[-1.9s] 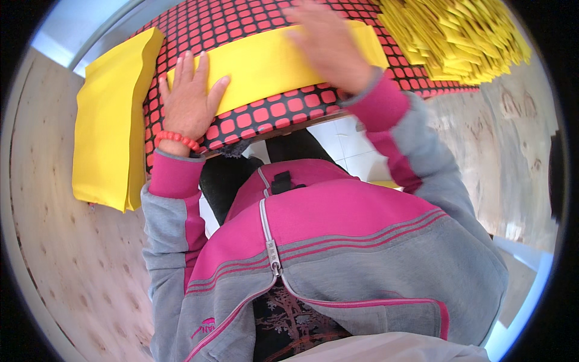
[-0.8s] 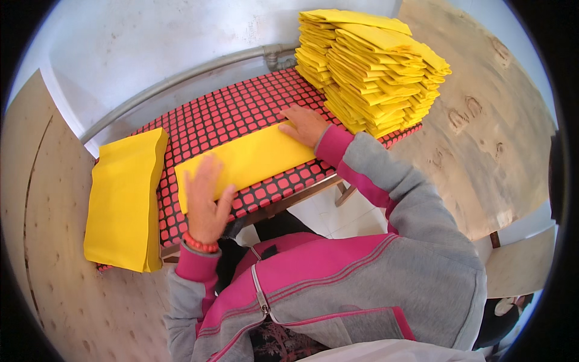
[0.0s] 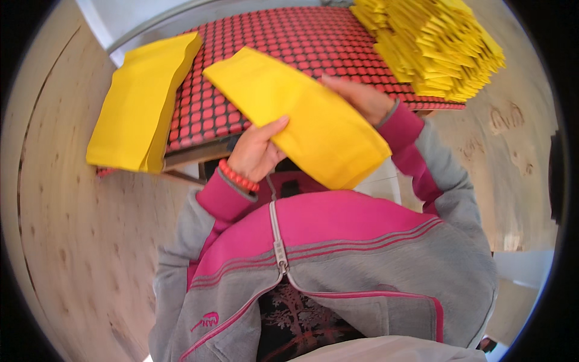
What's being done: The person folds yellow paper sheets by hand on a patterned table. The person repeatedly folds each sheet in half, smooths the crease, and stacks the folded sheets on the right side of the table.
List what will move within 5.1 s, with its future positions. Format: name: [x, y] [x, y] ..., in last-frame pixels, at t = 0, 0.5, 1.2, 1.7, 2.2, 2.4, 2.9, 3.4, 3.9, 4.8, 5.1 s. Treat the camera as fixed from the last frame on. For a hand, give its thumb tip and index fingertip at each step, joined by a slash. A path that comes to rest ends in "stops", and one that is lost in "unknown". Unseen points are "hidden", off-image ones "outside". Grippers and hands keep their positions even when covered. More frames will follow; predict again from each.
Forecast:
folded yellow paper: [299, 118] [284, 51] [268, 39] [263, 52] [256, 71] [256, 66] [257, 61] [258, 69] [258, 74] [249, 106] [248, 109]
left hand: [282, 119]/[293, 109] [255, 24]/[258, 16] [257, 48]/[259, 41] [252, 60]/[261, 61] [235, 107]/[217, 98] [232, 109]/[210, 92] [261, 126]/[253, 89] [266, 143]/[257, 90] [259, 139]/[270, 107] [197, 147]/[221, 139] [208, 157]/[208, 145]
right hand: [323, 81]/[305, 101] outside outside outside/[266, 16] [302, 42]/[295, 61] [292, 38]/[292, 48] [241, 81]/[228, 69] [247, 46]/[239, 35] [253, 24]/[253, 19] [282, 26]/[282, 28] [295, 28]/[295, 36]

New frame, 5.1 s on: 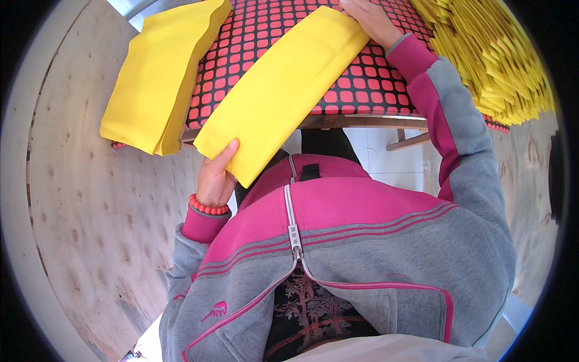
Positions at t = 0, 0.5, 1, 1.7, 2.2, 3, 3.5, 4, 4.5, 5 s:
folded yellow paper: [280, 89] [277, 100] [306, 135] hidden hidden hidden hidden hidden hidden hidden
unfolded yellow paper sheets: [158, 74] [158, 74] [158, 74] [158, 74] [158, 74] [158, 74] [158, 74] [158, 74] [158, 74] [157, 108]
left hand: [230, 140]/[232, 124] [202, 156]/[214, 146] [214, 175]/[216, 143] unknown
right hand: [342, 3]/[342, 12] [375, 93]/[347, 118] [393, 112]/[383, 100] unknown

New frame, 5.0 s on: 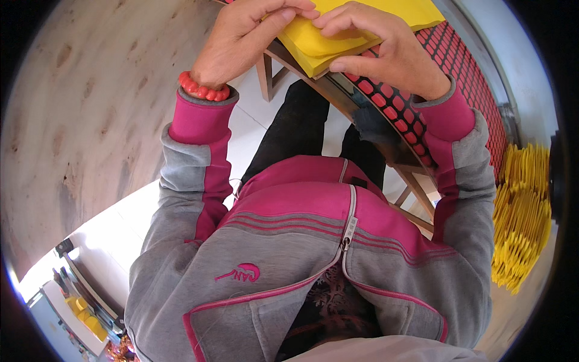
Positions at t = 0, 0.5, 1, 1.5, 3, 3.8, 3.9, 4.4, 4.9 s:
left hand: [287, 17]/[302, 12] [281, 22]/[297, 17] [270, 29]/[290, 30] [290, 40]/[300, 35] [288, 32]/[290, 24] [291, 35]/[294, 28] [290, 35]/[293, 28] [286, 33]/[293, 28] [282, 39]/[293, 30]
right hand: [334, 63]/[331, 35] [333, 55]/[329, 42] [328, 58]/[327, 46] [326, 52]/[332, 41] [329, 57]/[332, 47] [331, 58]/[340, 41] [330, 62]/[338, 47] [328, 53]/[337, 44] [325, 54]/[338, 44]

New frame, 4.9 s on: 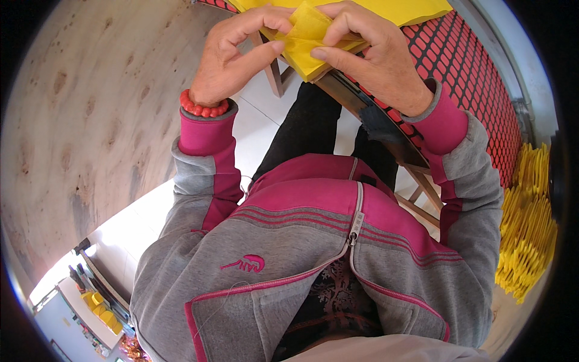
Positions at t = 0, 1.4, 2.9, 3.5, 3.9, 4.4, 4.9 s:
unfolded yellow paper sheets: [318, 13] [319, 13] [335, 9] [316, 9] [312, 5] [311, 6] [315, 42]
left hand: [274, 42]/[284, 32] [282, 31]/[279, 19] [284, 33]/[305, 32] [273, 45]/[290, 32] [276, 37]/[291, 35] [272, 35]/[289, 32] [268, 32]/[284, 27]
right hand: [319, 57]/[332, 44] [320, 57]/[331, 42] [364, 87]/[366, 70] [333, 51]/[337, 42] [327, 48]/[329, 37] [315, 48]/[324, 34] [382, 147]/[384, 142]

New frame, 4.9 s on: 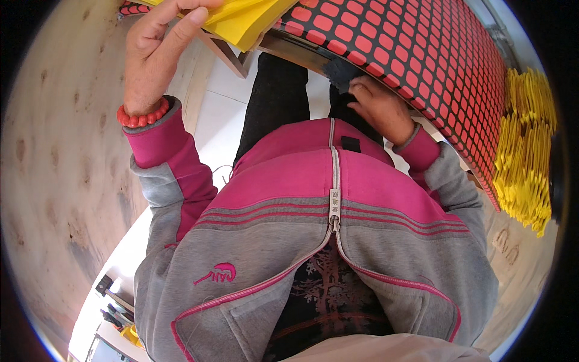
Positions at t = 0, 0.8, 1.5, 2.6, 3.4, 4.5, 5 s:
unfolded yellow paper sheets: [242, 9] outside outside outside outside stops
left hand: [188, 18]/[205, 7] [194, 17]/[209, 9] [200, 18]/[215, 9] [202, 15]/[205, 4] [201, 25]/[200, 10] [200, 15]/[205, 7] [206, 22]/[202, 7]
right hand: [355, 99]/[356, 92] [349, 72]/[358, 73] [344, 74]/[346, 68] [246, 4]/outside [246, 10]/outside [249, 9]/outside [240, 3]/outside

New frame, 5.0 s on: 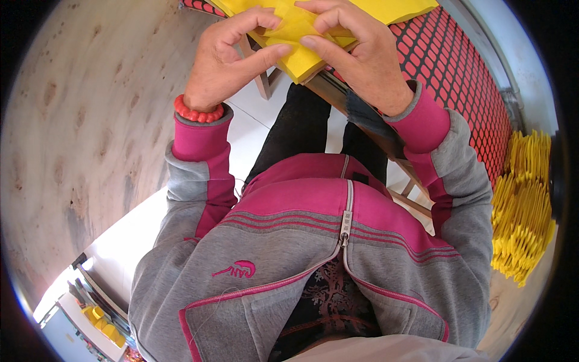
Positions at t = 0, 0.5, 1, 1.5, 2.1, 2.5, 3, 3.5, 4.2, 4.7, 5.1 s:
unfolded yellow paper sheets: [297, 14] [310, 17] [307, 17] [302, 18] [301, 18] [298, 22] [296, 21] [296, 25] [292, 22] [295, 26] [298, 24]
left hand: [270, 45]/[271, 30] [264, 28]/[265, 21] [263, 48]/[279, 39] [274, 43]/[274, 40] [270, 47]/[272, 39] [273, 45]/[271, 42] [273, 47]/[273, 41] [274, 43]/[273, 37] [273, 48]/[275, 36] [267, 38]/[265, 29] [272, 51]/[280, 39]
right hand: [309, 41]/[321, 30] [318, 72]/[311, 57] [314, 61]/[310, 52] [316, 57]/[322, 43] [313, 59]/[322, 49] [312, 59]/[322, 48] [313, 61]/[322, 51] [312, 58]/[319, 49] [310, 60]/[323, 48] [311, 62]/[314, 48] [313, 62]/[320, 46]

